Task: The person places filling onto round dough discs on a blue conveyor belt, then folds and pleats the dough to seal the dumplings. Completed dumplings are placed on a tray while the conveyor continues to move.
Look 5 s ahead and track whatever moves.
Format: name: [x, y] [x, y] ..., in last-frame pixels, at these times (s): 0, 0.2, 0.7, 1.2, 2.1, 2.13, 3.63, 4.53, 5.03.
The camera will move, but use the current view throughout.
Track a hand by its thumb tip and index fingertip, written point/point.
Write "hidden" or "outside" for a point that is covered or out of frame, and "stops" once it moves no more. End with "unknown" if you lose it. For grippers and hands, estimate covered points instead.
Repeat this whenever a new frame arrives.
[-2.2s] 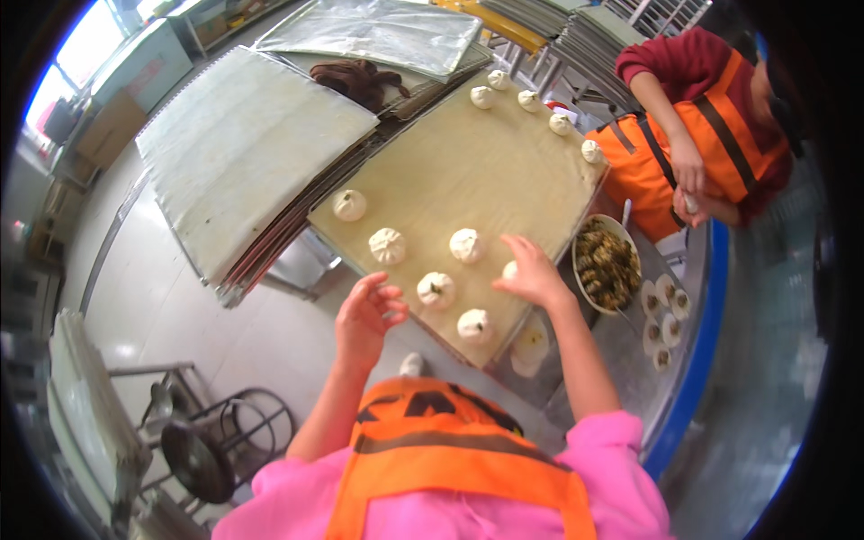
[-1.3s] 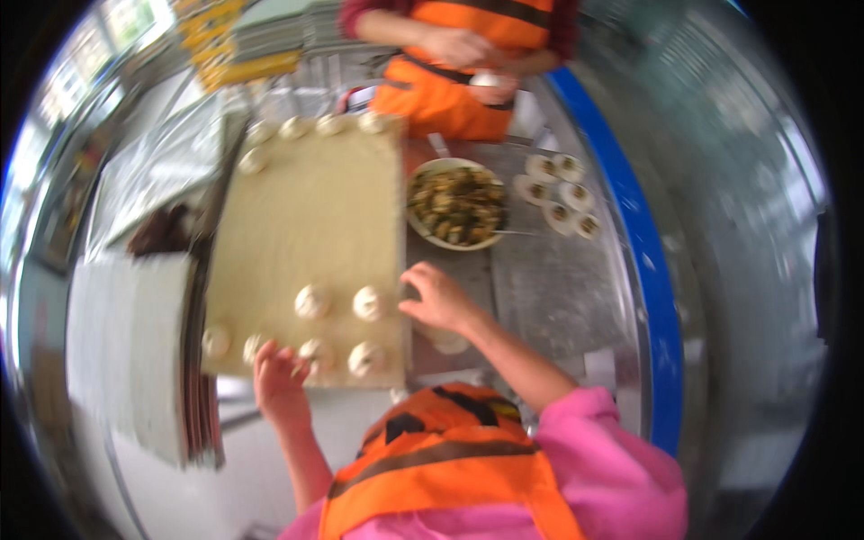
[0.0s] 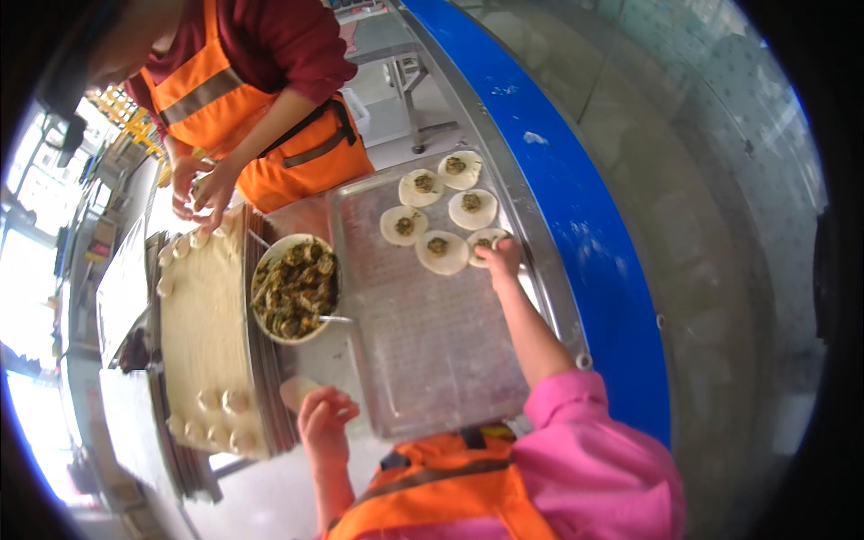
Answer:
dough wrapper with filling (dumpling): [485, 247] [486, 248] [475, 249] [477, 247] [470, 365] [471, 368] [505, 460] [527, 462] [519, 462]
left hand: [322, 405]/[330, 391] [336, 398]/[343, 387] [348, 397]/[355, 386] [377, 391]/[385, 381] [441, 349]/[460, 333] [442, 350]/[460, 335] [501, 461]/[516, 443] [522, 458]/[536, 442] [517, 452]/[527, 445]
right hand: [476, 249]/[485, 246] [479, 244]/[499, 241] [468, 259]/[481, 238] [471, 255]/[484, 232] [487, 372]/[480, 349] [487, 376]/[481, 353] [518, 445]/[518, 440] [539, 448]/[544, 442] [537, 453]/[542, 450]

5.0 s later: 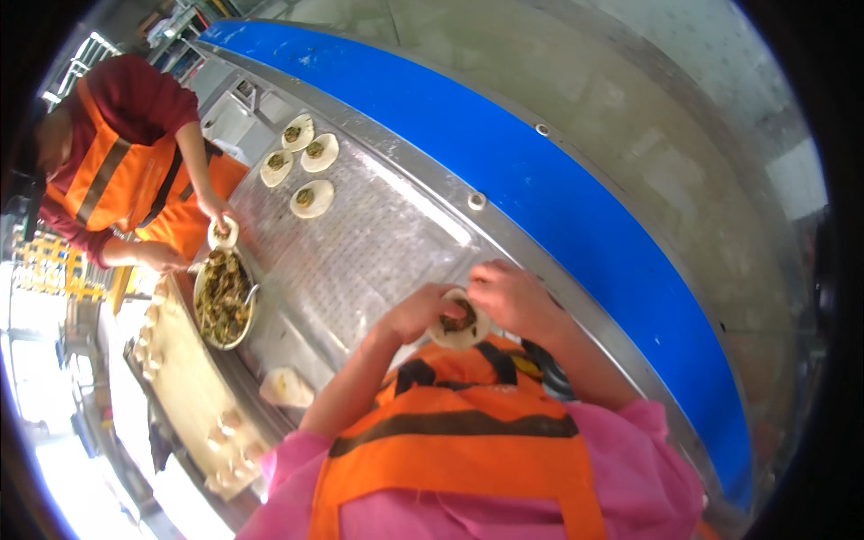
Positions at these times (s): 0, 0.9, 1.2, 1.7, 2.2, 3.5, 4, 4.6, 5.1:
dough wrapper with filling (dumpling): [458, 319] [443, 310] [443, 313] [440, 298] [437, 290] [412, 313] [379, 333] [384, 329] [387, 329]
left hand: [462, 314]/[474, 304] [447, 309]/[457, 293] [446, 313]/[456, 294] [444, 295]/[455, 275] [439, 298]/[443, 263] [410, 306]/[421, 294] [373, 319]/[382, 303] [375, 318]/[393, 308] [356, 295]/[390, 290]
right hand: [476, 300]/[480, 294] [455, 299]/[456, 289] [455, 297]/[456, 288] [459, 286]/[457, 276] [447, 287]/[448, 278] [413, 305]/[413, 296] [378, 323]/[377, 316] [387, 323]/[387, 314] [390, 321]/[390, 315]

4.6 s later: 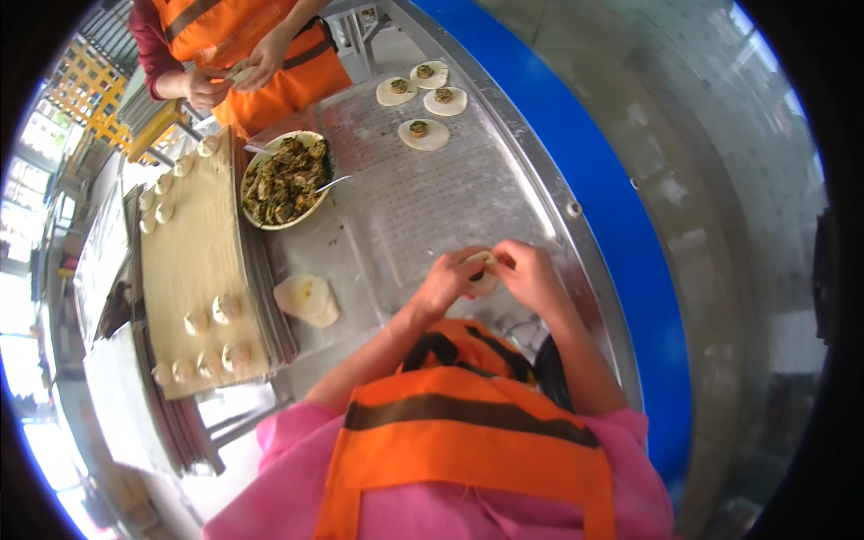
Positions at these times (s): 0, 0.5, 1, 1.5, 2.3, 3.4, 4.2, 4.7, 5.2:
dough wrapper with filling (dumpling): [482, 273] [486, 274] [491, 277] [492, 281] [486, 272] [497, 268] [495, 246] [502, 262] [505, 271]
left hand: [480, 259]/[493, 259] [473, 229]/[490, 243] [497, 248]/[510, 264] [495, 249]/[507, 262] [480, 222]/[507, 246] [502, 230]/[520, 245] [480, 206]/[509, 215] [492, 217]/[520, 233] [509, 230]/[522, 247]
right hand: [492, 267]/[496, 259] [502, 265]/[506, 260] [510, 277]/[512, 264] [509, 273]/[513, 264] [504, 269]/[506, 264] [512, 264]/[519, 255] [513, 248]/[519, 238] [520, 260]/[525, 250] [518, 273]/[525, 258]

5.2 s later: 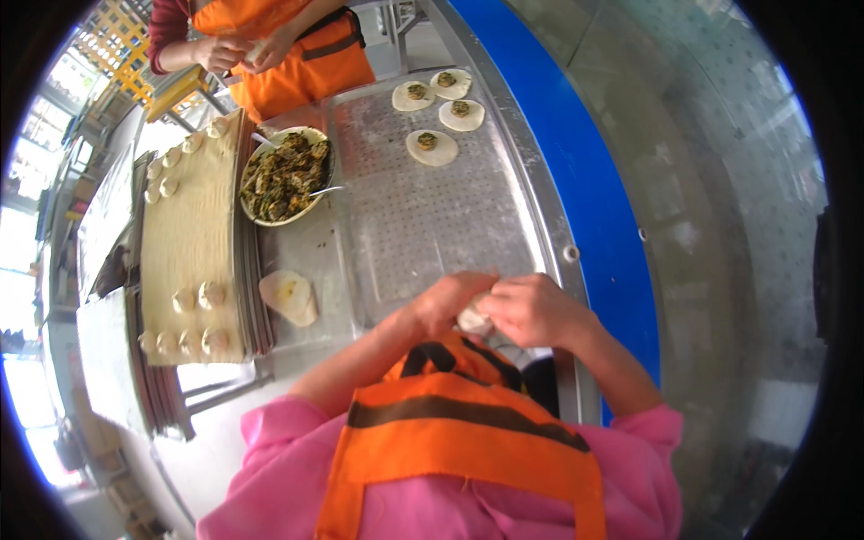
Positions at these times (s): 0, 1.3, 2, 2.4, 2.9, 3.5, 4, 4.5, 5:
dough wrapper with filling (dumpling): [475, 316] [492, 303] [499, 305] [477, 308] [350, 302] [287, 303] [283, 277] [314, 291] [265, 318]
left hand: [489, 273]/[501, 292] [483, 254]/[514, 278] [494, 266]/[515, 277] [462, 275]/[485, 282] [343, 276]/[359, 274] [287, 281]/[298, 279] [276, 254]/[289, 250] [319, 257]/[336, 253] [250, 279]/[278, 265]
right hand: [485, 324]/[495, 311] [504, 310]/[514, 301] [513, 305]/[516, 295] [488, 303]/[491, 300] [347, 211]/[347, 212] [333, 180]/[333, 179] [290, 250]/[290, 248] [323, 276]/[321, 274] [284, 330]/[241, 305]

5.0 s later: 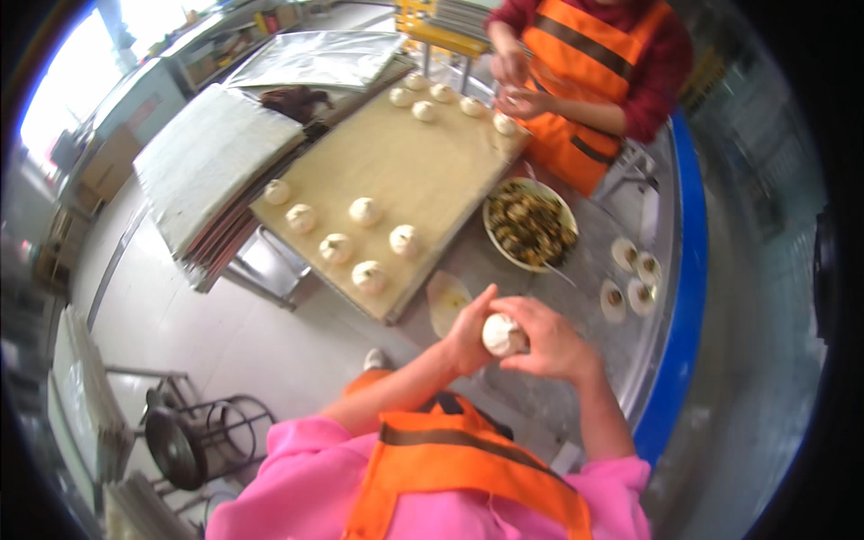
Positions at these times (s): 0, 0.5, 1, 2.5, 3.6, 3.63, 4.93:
dough wrapper with filling (dumpling): [502, 335] [344, 184] [336, 183] [336, 183] [336, 183] [336, 183] hidden
dough wrapper with filling: [613, 300] [613, 300] [613, 300] [597, 309] [576, 340] [574, 342] [543, 359]
dough wrapper with filling: hidden hidden hidden hidden [675, 425] [675, 425] [681, 335]
left hand: [491, 285]/[526, 302] [293, 234]/[321, 227] [266, 228]/[279, 219] [484, 295]/[490, 290] [559, 314]/[580, 325] [560, 318]/[577, 327] [513, 327]/[511, 318]
right hand: [506, 356]/[498, 308] [348, 202]/[350, 178] [354, 187]/[366, 160] [599, 298]/[606, 300] [587, 344]/[584, 327] [588, 348]/[584, 330] [679, 332]/[678, 330]

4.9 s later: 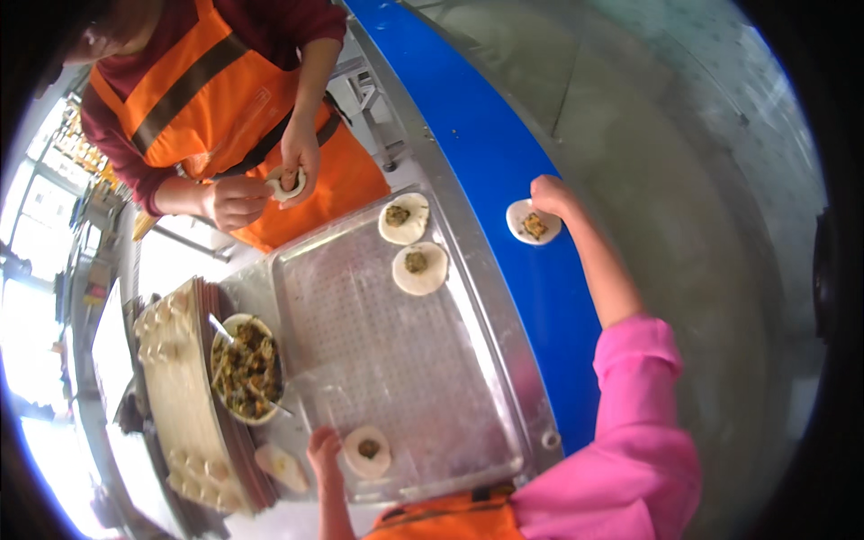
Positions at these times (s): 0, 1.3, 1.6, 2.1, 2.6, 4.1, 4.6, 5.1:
dough wrapper with filling: [533, 223] [432, 327] [423, 314] [441, 317] [441, 317] [441, 317] hidden hidden
left hand: [333, 437]/[330, 428] [342, 400]/[345, 390] [363, 379]/[368, 369] [392, 387]/[398, 374] [487, 371]/[490, 355] [531, 414]/[541, 405] [581, 438]/[585, 428] [575, 436]/[581, 430]
right hand: [538, 203]/[537, 198] [437, 328]/[434, 316] [420, 308]/[420, 305] [472, 389]/[475, 376] [609, 480]/[616, 474] outside outside outside

